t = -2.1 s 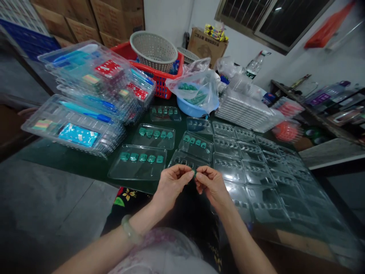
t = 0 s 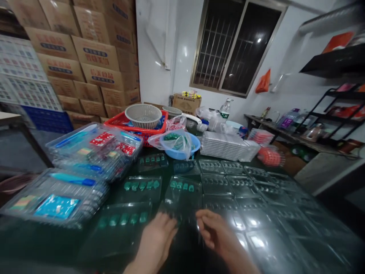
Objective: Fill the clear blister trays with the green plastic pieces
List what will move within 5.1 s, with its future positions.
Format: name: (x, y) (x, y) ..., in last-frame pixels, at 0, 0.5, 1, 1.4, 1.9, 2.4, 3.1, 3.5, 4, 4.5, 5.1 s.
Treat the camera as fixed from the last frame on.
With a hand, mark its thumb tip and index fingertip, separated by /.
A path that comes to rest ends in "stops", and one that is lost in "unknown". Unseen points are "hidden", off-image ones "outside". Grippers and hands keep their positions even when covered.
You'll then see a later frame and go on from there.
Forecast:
green plastic piece: hidden (171, 221) (184, 238) (183, 244) (181, 245) (179, 244) (180, 240) (185, 233) (200, 189) stops
left hand: (174, 226)/(180, 223) (173, 217)/(174, 220) (184, 230)/(185, 238) (184, 246)/(187, 242) (179, 249)/(183, 256) (178, 239)/(182, 236) (181, 245)/(180, 243) (172, 237)/(176, 243) (161, 242)/(164, 246) (159, 242)/(163, 242) (162, 244)/(165, 244)
right hand: (204, 215)/(199, 213) (190, 224)/(185, 221) (189, 235)/(187, 229) (190, 242)/(187, 241) (186, 243)/(186, 245) (184, 244)/(184, 247) (185, 238)/(185, 240) (190, 233)/(189, 232) (202, 188)/(202, 186) (201, 187)/(199, 185) (201, 190)/(198, 188)

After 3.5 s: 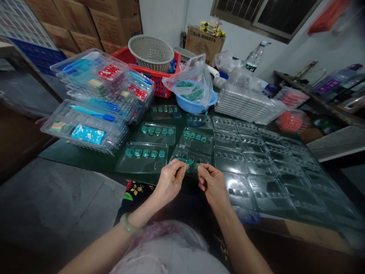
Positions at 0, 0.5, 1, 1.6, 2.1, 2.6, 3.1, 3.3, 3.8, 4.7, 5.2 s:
green plastic piece: (198, 166) (210, 140) stops
green plastic piece: hidden hidden hidden hidden hidden hidden (191, 159) (188, 162) (184, 169) (193, 182) (212, 161)
left hand: (186, 167)/(189, 172) (176, 170)/(178, 173) (175, 170)/(177, 170) (177, 171)/(178, 172) (174, 174)/(175, 174) (172, 165)/(175, 165) (180, 165)/(180, 164) (186, 164)/(185, 162) (182, 169)/(184, 166) (192, 181)/(196, 181) (187, 173)/(188, 174)
right hand: (201, 167)/(200, 167) (212, 139)/(212, 138) (210, 139)/(208, 137) (209, 141)/(207, 140) (208, 139)/(208, 141) (205, 141)/(205, 138) (193, 161)/(191, 158) (192, 164)/(190, 161) (189, 169)/(183, 167) (196, 181)/(195, 178) (215, 162)/(212, 157)

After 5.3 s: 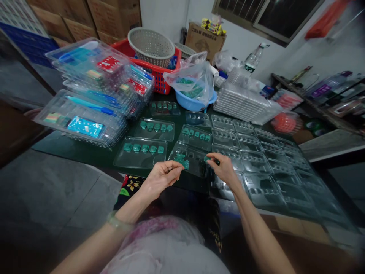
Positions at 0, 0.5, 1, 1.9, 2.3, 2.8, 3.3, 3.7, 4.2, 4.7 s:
green plastic piece: hidden hidden (187, 163) (186, 173) (192, 175) (201, 154) (198, 156) stops
left hand: (184, 168)/(184, 169) (178, 165)/(179, 167) (180, 166)/(182, 166) (186, 167)/(180, 176) (190, 170)/(186, 178) (185, 166)/(188, 170) (171, 161)/(175, 164) (173, 161)/(175, 159) (186, 163)/(187, 159) (182, 160)/(177, 166)
right hand: (210, 160)/(207, 155) (206, 160)/(204, 156) (188, 166)/(190, 164) (189, 174)/(189, 169) (192, 180)/(192, 176) (204, 156)/(202, 153) (200, 157)/(199, 154) (180, 166)/(185, 163) (190, 166)/(186, 161) (194, 167)/(192, 166)

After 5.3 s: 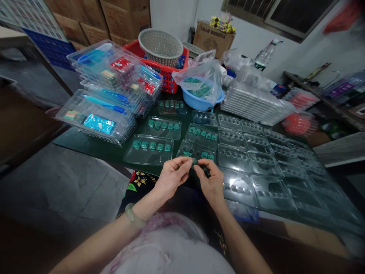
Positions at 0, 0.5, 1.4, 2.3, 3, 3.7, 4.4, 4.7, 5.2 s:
green plastic piece: (194, 162) (197, 165) (197, 153) stops
green plastic piece: hidden hidden hidden (190, 165) (194, 165) (194, 149) (192, 150) stops
left hand: (192, 162)/(193, 164) (193, 165)/(195, 167) (173, 158)/(176, 157) (189, 163)/(190, 168) (191, 164)/(193, 165) (189, 165)/(187, 164) (187, 161)/(186, 163) (186, 155)/(183, 165) (184, 158)/(184, 163)
right hand: (197, 168)/(197, 164) (203, 164)/(201, 160) (195, 153)/(194, 151) (190, 168)/(187, 164) (198, 168)/(197, 162) (194, 151)/(193, 149) (191, 158)/(188, 154) (189, 164)/(188, 158) (191, 164)/(191, 160)

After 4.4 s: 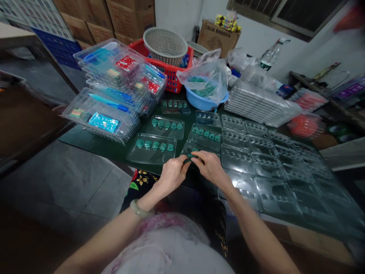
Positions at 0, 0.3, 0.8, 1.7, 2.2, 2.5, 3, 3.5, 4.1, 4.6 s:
green plastic piece: (190, 157) (190, 161) (191, 160) (187, 161) (194, 150) (191, 147) (189, 148) stops
left hand: (190, 162)/(189, 164) (189, 155)/(186, 166) (187, 158)/(187, 163) (185, 161)/(183, 165) (181, 160)/(186, 158) (178, 161)/(183, 161) (184, 165)/(188, 165) (186, 166)/(190, 166) (184, 164)/(186, 162) (187, 149)/(190, 151)
right hand: (194, 158)/(191, 154) (192, 165)/(191, 158) (194, 164)/(195, 160) (190, 164)/(189, 161) (195, 152)/(193, 151) (191, 147)/(191, 145) (189, 147)/(191, 148) (186, 149)/(190, 150) (193, 155)/(192, 153) (192, 160)/(192, 159)

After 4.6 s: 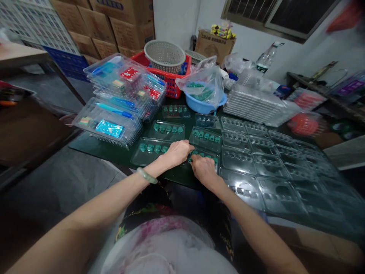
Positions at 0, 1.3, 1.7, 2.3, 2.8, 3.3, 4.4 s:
green plastic piece: (190, 161) (192, 175) (194, 179) (196, 178) (196, 180) (192, 180) (235, 180)
left hand: (188, 151)/(191, 153) (191, 174)/(189, 174) (192, 177)/(190, 182) (194, 175)/(193, 181) (195, 176)/(193, 179) (192, 178)/(192, 185) (225, 179)/(226, 182)
right hand: (193, 162)/(193, 161) (195, 176)/(195, 177) (197, 180)/(197, 181) (198, 179)/(196, 176) (197, 180)/(198, 180) (194, 181)/(198, 184) (229, 181)/(228, 183)

